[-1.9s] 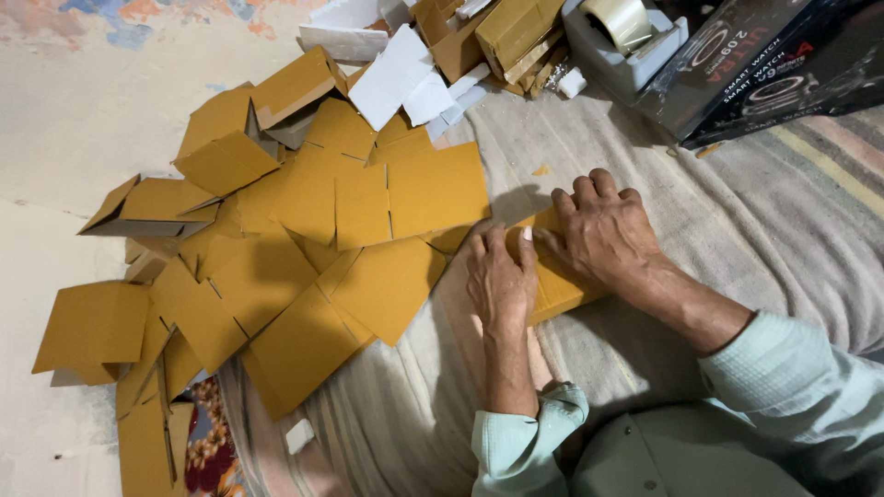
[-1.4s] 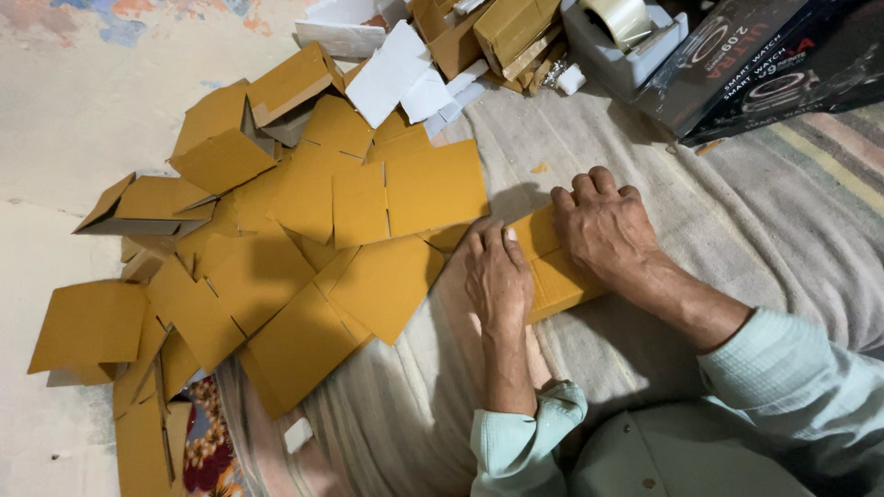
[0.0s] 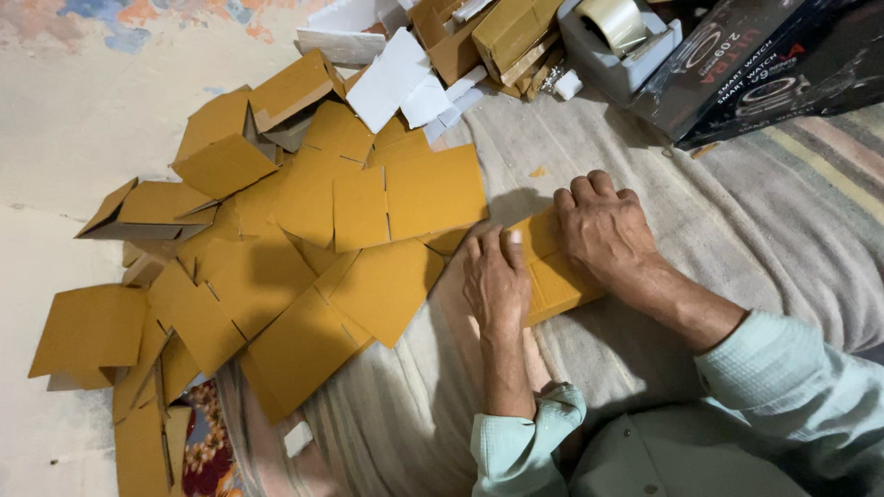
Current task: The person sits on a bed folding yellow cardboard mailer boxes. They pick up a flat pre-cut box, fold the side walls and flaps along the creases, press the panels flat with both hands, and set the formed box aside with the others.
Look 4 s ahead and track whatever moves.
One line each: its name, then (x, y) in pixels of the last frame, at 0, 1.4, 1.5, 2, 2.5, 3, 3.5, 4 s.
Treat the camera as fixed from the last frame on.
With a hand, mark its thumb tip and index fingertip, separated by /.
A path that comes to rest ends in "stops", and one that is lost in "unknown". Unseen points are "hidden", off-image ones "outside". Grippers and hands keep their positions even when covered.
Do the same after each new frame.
left hand: (516, 237)/(499, 227) (512, 237)/(499, 224) (506, 239)/(495, 226) (519, 242)/(499, 230) (515, 245)/(500, 227) (522, 246)/(499, 223) (545, 287)/(519, 246) (545, 320)/(496, 260)
right hand: (562, 223)/(571, 202) (562, 224)/(556, 205) (565, 219)/(564, 200) (553, 232)/(563, 205) (563, 229)/(557, 202) (568, 248)/(557, 206) (587, 265)/(561, 211) (610, 273)/(573, 218)

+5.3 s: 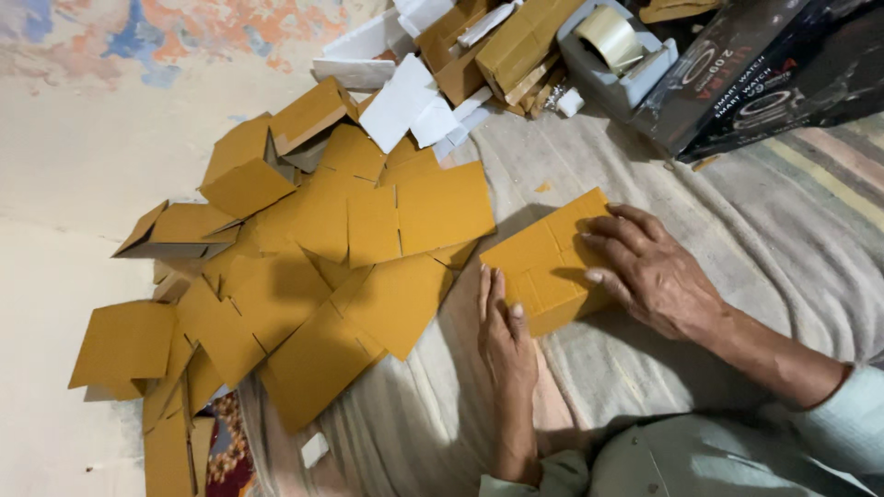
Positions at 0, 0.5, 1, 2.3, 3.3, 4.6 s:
small yellow cardboard box: (555, 261) (558, 267) (548, 261) (564, 279) (574, 267) (576, 274)
left hand: (517, 300)/(495, 271) (497, 289)/(508, 276) (521, 312)/(486, 275) (515, 297)/(500, 275) (542, 275)/(520, 251) (528, 247)/(515, 253)
right hand: (592, 278)/(589, 236) (608, 245)/(613, 221) (605, 296)/(591, 207) (589, 247)/(591, 218) (573, 237)/(582, 195) (575, 240)/(581, 204)

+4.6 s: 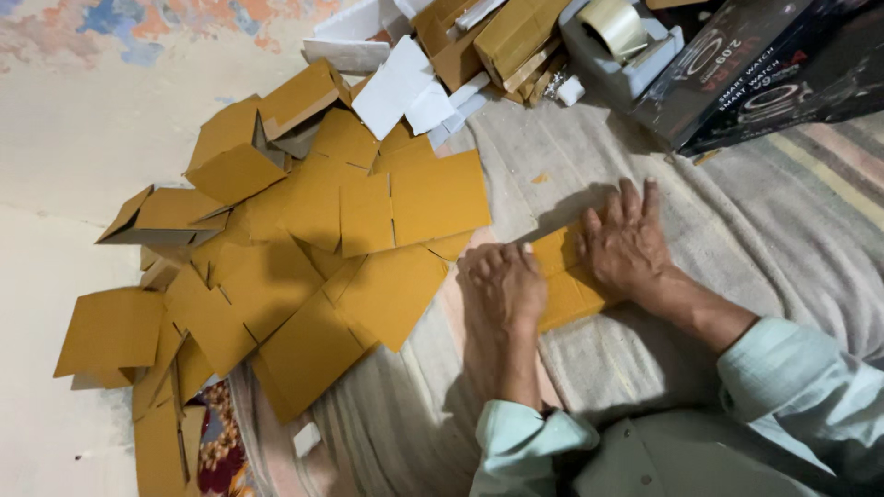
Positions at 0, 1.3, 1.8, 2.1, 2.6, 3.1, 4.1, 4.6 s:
left hand: (526, 244)/(512, 248) (513, 265)/(504, 258) (503, 265)/(500, 253) (541, 279)/(520, 246) (566, 331)/(513, 266) (580, 322)/(533, 258) (580, 325)/(539, 256) (536, 292)/(507, 260)
right hand: (575, 238)/(581, 200) (549, 254)/(555, 242) (548, 250)/(552, 234) (544, 316)/(534, 232) (607, 312)/(589, 212) (602, 306)/(579, 222) (568, 322)/(555, 254) (581, 280)/(575, 225)

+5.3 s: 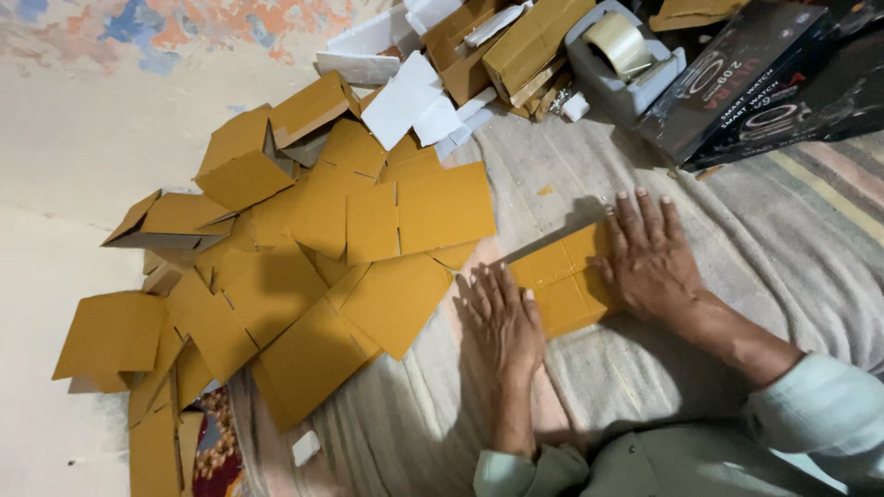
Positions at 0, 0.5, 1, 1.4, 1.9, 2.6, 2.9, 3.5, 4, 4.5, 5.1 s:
left hand: (529, 291)/(498, 262) (533, 275)/(506, 255) (528, 262)/(514, 265) (509, 264)/(503, 263) (523, 261)/(518, 262) (529, 251)/(525, 251) (519, 251)/(516, 260) (532, 295)/(515, 268) (533, 286)/(503, 263) (526, 286)/(503, 258) (514, 282)/(489, 261)
right hand: (596, 263)/(608, 214) (575, 255)/(587, 206) (574, 251)/(579, 222) (590, 230)/(593, 213) (560, 246)/(565, 236) (536, 251)/(546, 248) (559, 236)/(582, 231) (587, 278)/(588, 234) (593, 263)/(602, 215) (580, 255)/(584, 210) (585, 236)/(597, 189)

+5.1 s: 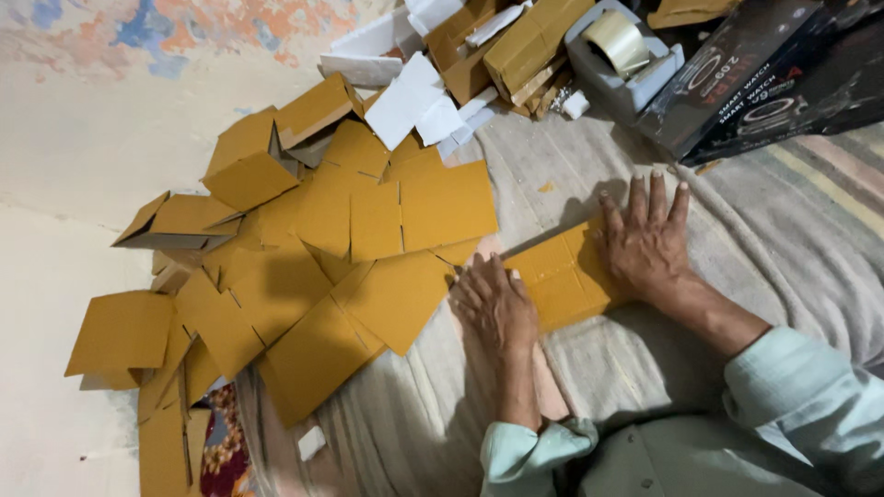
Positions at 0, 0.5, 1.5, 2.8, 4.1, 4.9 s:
left hand: (517, 275)/(491, 255) (521, 272)/(482, 262) (523, 263)/(485, 256) (535, 236)/(528, 247) (533, 252)/(515, 248) (543, 272)/(512, 257)
right hand: (586, 226)/(598, 180) (562, 247)/(599, 178) (568, 235)/(583, 179) (547, 240)/(555, 230) (555, 240)/(568, 193) (567, 257)/(586, 199)

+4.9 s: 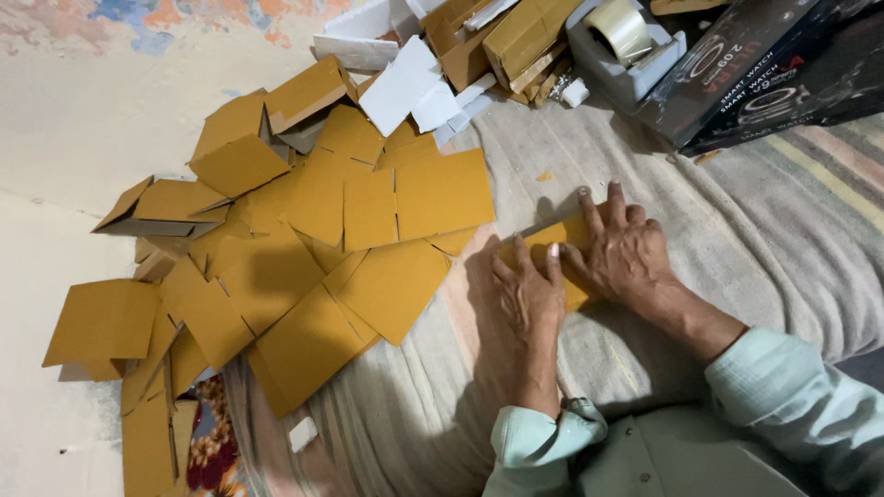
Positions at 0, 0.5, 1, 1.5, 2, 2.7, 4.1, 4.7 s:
left hand: (545, 261)/(513, 245) (530, 250)/(513, 242) (546, 247)/(510, 242) (546, 249)/(510, 243) (529, 260)/(507, 238) (549, 273)/(531, 251) (535, 222)/(526, 230) (552, 274)/(532, 243)
right hand: (571, 245)/(591, 186) (577, 230)/(590, 180) (571, 240)/(596, 188) (573, 239)/(596, 191) (597, 238)/(596, 189) (559, 285)/(559, 244) (549, 224)/(561, 213) (553, 278)/(548, 231)

